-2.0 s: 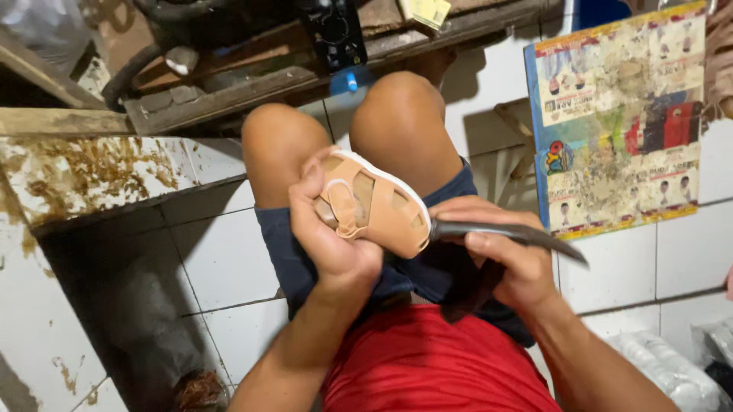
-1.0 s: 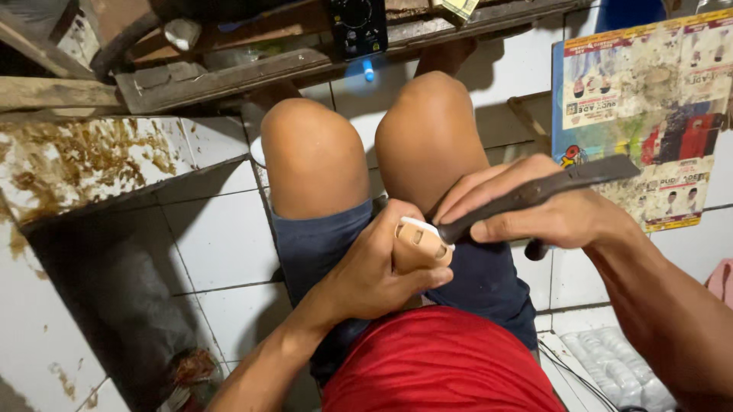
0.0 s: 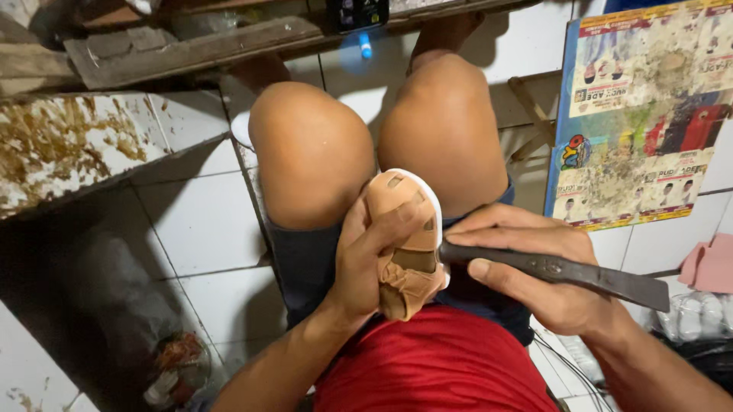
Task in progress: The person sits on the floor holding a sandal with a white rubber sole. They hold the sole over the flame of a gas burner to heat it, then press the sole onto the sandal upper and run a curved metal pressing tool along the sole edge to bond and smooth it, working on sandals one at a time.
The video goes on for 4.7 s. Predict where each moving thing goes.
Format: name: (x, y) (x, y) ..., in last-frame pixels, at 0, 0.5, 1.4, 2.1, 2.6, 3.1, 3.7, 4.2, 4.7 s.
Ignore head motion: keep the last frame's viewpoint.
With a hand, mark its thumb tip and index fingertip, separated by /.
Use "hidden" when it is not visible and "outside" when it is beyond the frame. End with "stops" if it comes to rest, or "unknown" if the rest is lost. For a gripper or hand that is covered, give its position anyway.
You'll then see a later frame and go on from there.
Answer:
tan sandal with white sole: (408, 244) (405, 238) (399, 231) (400, 237) (405, 244) (407, 248) (433, 250) stops
curved metal hammer-like pressing tool: (550, 269) (544, 277) (540, 259) (545, 240) (550, 254) (569, 230) (597, 202) (541, 195) (598, 210)
left hand: (409, 209)/(413, 201) (392, 195)/(414, 195) (407, 212)/(406, 190) (410, 213)/(409, 193) (404, 202)/(414, 191) (434, 246)/(420, 221) (463, 274)/(434, 226) (463, 279)/(436, 226) (461, 287)/(446, 243)
right hand: (482, 270)/(461, 247) (488, 275)/(467, 252) (475, 255)/(458, 229) (468, 224)/(454, 198) (480, 245)/(460, 216) (488, 231)/(467, 204) (507, 247)/(477, 229) (491, 258)/(479, 235) (538, 248)/(497, 226)

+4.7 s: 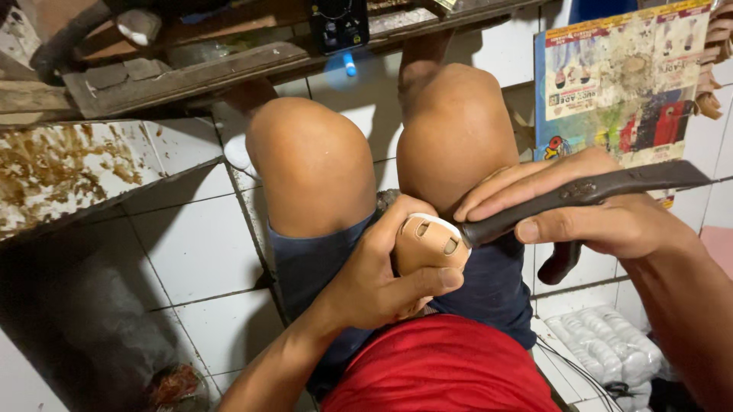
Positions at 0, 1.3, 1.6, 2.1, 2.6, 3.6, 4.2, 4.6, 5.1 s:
tan sandal with white sole: (429, 252) (361, 208) (377, 172) (368, 172) (372, 177) (401, 232) stops
curved metal hammer-like pressing tool: (577, 196) (572, 220) (558, 256) (552, 243) (549, 216) (566, 252) (546, 216) (556, 212) (538, 226)
left hand: (457, 280)/(438, 240) (362, 208)/(275, 141) (385, 158)/(315, 110) (392, 174)/(308, 111) (409, 193)/(317, 126) (380, 215)/(374, 159) (403, 228)/(408, 179) (408, 225)/(413, 181) (411, 238)/(410, 184)
right hand: (527, 237)/(486, 219) (555, 208)/(502, 174) (512, 240)/(476, 201) (482, 232)/(457, 205) (488, 225)/(457, 202) (512, 253)/(480, 234) (472, 242)/(447, 223) (478, 237)/(454, 219) (474, 239)/(455, 215)

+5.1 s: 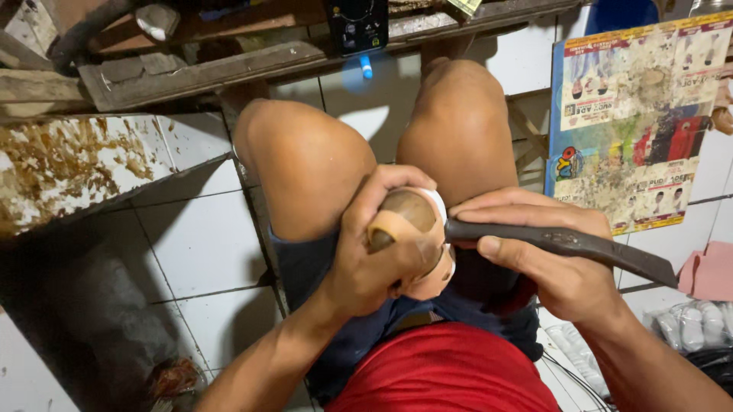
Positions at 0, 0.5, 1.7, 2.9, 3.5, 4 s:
tan sandal with white sole: (413, 240) (427, 248) (500, 288) (518, 196) (529, 260) (410, 257)
curved metal hammer-like pressing tool: (557, 241) (599, 199) (653, 238) stops
left hand: (426, 247)/(426, 192) (449, 287)/(437, 188) (523, 347)/(525, 243) (519, 237)/(533, 155) (507, 320)/(522, 234) (417, 314)/(377, 183)
right hand: (488, 250)/(470, 225) (533, 205)/(504, 183) (503, 352)/(537, 202) (517, 202)/(531, 127) (553, 288)/(533, 224) (491, 288)/(452, 206)

